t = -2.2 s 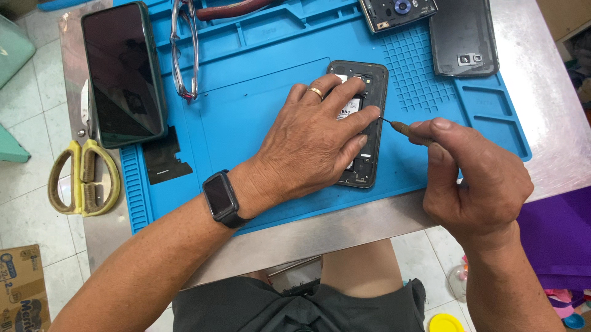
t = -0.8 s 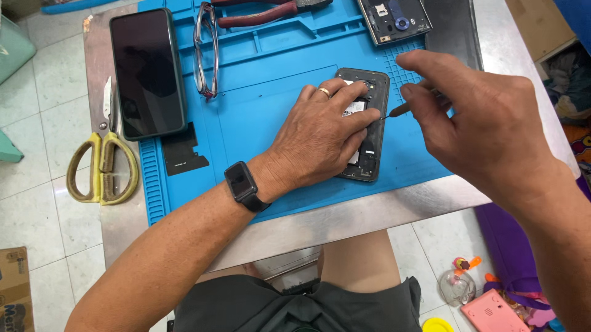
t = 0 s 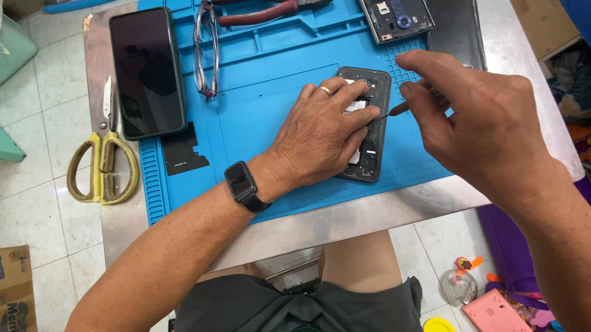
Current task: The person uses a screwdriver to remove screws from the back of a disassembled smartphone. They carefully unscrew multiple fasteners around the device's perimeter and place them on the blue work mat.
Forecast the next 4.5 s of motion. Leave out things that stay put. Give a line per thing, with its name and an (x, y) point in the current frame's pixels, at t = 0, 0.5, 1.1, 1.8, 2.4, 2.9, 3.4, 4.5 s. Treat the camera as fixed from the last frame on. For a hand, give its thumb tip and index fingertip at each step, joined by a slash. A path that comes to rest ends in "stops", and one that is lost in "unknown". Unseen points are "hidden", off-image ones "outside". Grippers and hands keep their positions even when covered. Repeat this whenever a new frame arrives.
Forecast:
brass precision screwdriver: (411, 103) (414, 95) (414, 89) (419, 90) (420, 89) (415, 96) (399, 102) (283, 59)
left hand: (363, 126)/(377, 115) (364, 128)/(376, 114) (360, 126)/(368, 110) (348, 112)/(339, 114) (350, 113)/(342, 113) (347, 112)/(340, 114) (346, 113)/(339, 116) (340, 144)/(331, 145)
right hand: (414, 82)/(406, 61) (407, 97)/(389, 52) (407, 83)/(397, 32) (406, 87)/(409, 31) (416, 85)/(405, 36) (409, 80)/(397, 45) (401, 79)/(379, 37) (286, 43)/(265, 22)

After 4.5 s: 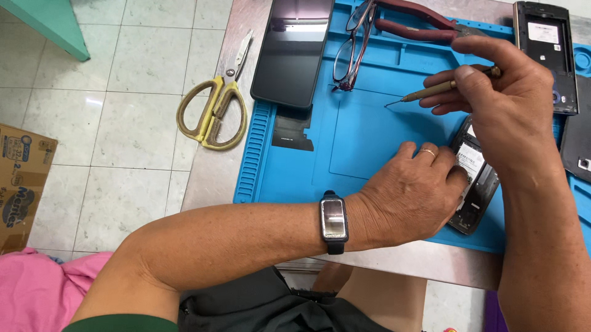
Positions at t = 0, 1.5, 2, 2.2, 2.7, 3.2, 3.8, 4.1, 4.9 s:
brass precision screwdriver: (445, 87) (585, 174) (586, 176) (585, 174) (584, 175) outside outside outside outside
opened Samsung smartphone with exposed white battery: (477, 173) (477, 177) (477, 178) (478, 178) (464, 176) (469, 177) stops
left hand: (455, 186)/(444, 184) (454, 199)/(456, 176) (453, 199)/(456, 176) (456, 198)/(457, 174) (491, 154)/(520, 142) (502, 158)/(522, 146) (497, 156)/(523, 143) (500, 156)/(522, 139) (504, 156)/(521, 140)
right hand: (459, 74)/(449, 46) outside outside outside outside outside outside outside outside

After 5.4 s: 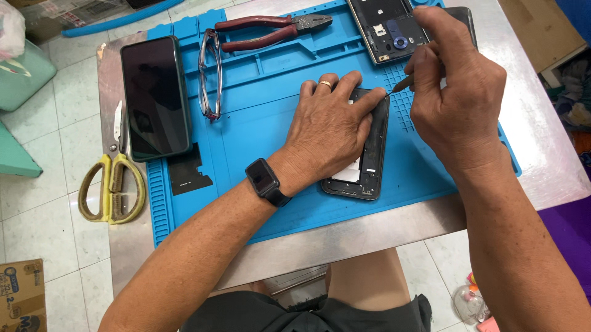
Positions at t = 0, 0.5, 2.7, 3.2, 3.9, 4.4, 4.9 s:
brass precision screwdriver: (407, 81) (405, 83) (384, 77) (391, 76) (401, 75) (406, 74) (418, 74)
left hand: (373, 113)/(382, 92) (370, 113)/(381, 94) (321, 99)/(336, 98) (330, 104)/(335, 100) (328, 99)/(342, 91) (346, 95)/(351, 90) (345, 91)/(352, 88)
right hand: (425, 45)/(419, 14) (417, 50)/(414, 15) (376, 50)/(375, 25) unknown

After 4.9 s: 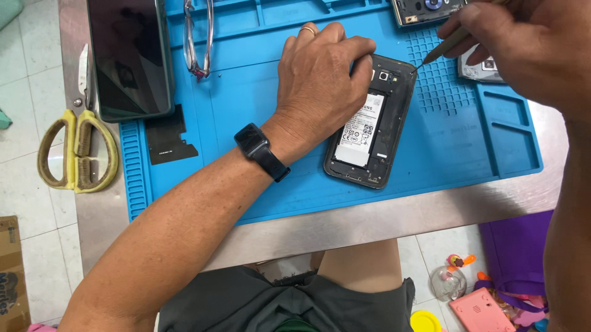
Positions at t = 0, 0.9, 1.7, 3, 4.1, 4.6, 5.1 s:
brass precision screwdriver: (454, 39) (525, 146) (465, 154) (269, 28) (367, 51) (473, 163) (465, 160)
left hand: (364, 54)/(371, 51) (363, 54)/(369, 48) (353, 51)/(355, 60) (371, 69)/(369, 68) (380, 61)/(376, 62) (376, 58)/(372, 64) (377, 59)/(372, 59)
right hand: (466, 9)/(446, 31) outside/(536, 130) (497, 132)/(498, 105) outside (400, 12)/outside (504, 141)/(508, 106) (492, 140)/(498, 107)

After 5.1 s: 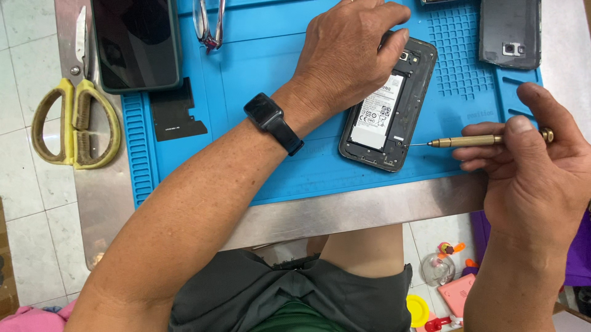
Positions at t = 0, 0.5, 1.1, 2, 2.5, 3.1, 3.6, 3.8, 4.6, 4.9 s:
brass precision screwdriver: (482, 140) (480, 139) (480, 143) (481, 149) (479, 150) (481, 151) (481, 153) (482, 154) (483, 162) (485, 163)
left hand: (402, 32)/(396, 31) (403, 33)/(404, 25) (427, 67)/(428, 53) (401, 123)/(420, 85) (392, 135)/(418, 90) (407, 152)/(425, 95) (399, 138)/(422, 95) (397, 137)/(421, 97) (406, 133)/(420, 105) (408, 140)/(423, 104)
right hand: (514, 119)/(520, 87) (510, 116)/(515, 87) (510, 123)/(520, 92) (518, 133)/(536, 102) (514, 133)/(532, 102) (512, 135)/(530, 103) (516, 136)/(534, 104) (521, 134)/(538, 105) (519, 149)/(542, 121) (518, 149)/(538, 122)

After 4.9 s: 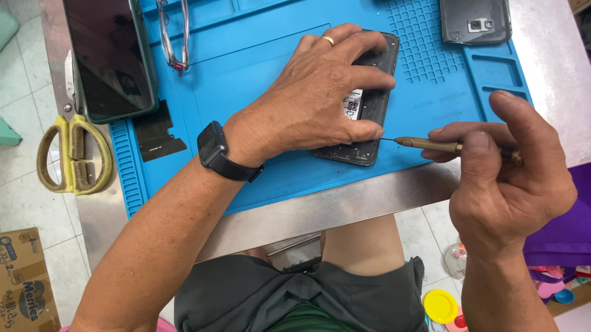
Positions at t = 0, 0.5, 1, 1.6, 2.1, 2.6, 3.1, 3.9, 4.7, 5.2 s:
brass precision screwdriver: (451, 148) (450, 149) (456, 148) (451, 145) (446, 143) (427, 141) (405, 112) (416, 127) (405, 133) (396, 111)
left hand: (378, 133)/(388, 95) (378, 134)/(389, 95) (376, 133)/(390, 95) (373, 128)/(389, 94) (373, 127)/(388, 96) (373, 127)/(388, 97) (369, 122)/(381, 102) (367, 130)/(382, 96) (370, 133)/(384, 94) (364, 128)/(387, 89)
right hand: (481, 129)/(495, 100) (481, 132)/(498, 104) (494, 131)/(512, 100) (482, 123)/(496, 95) (476, 122)/(490, 91) (456, 113)/(455, 90) (388, 93)/(391, 43) (432, 98)/(429, 68) (424, 104)/(415, 80) (363, 109)/(354, 73)

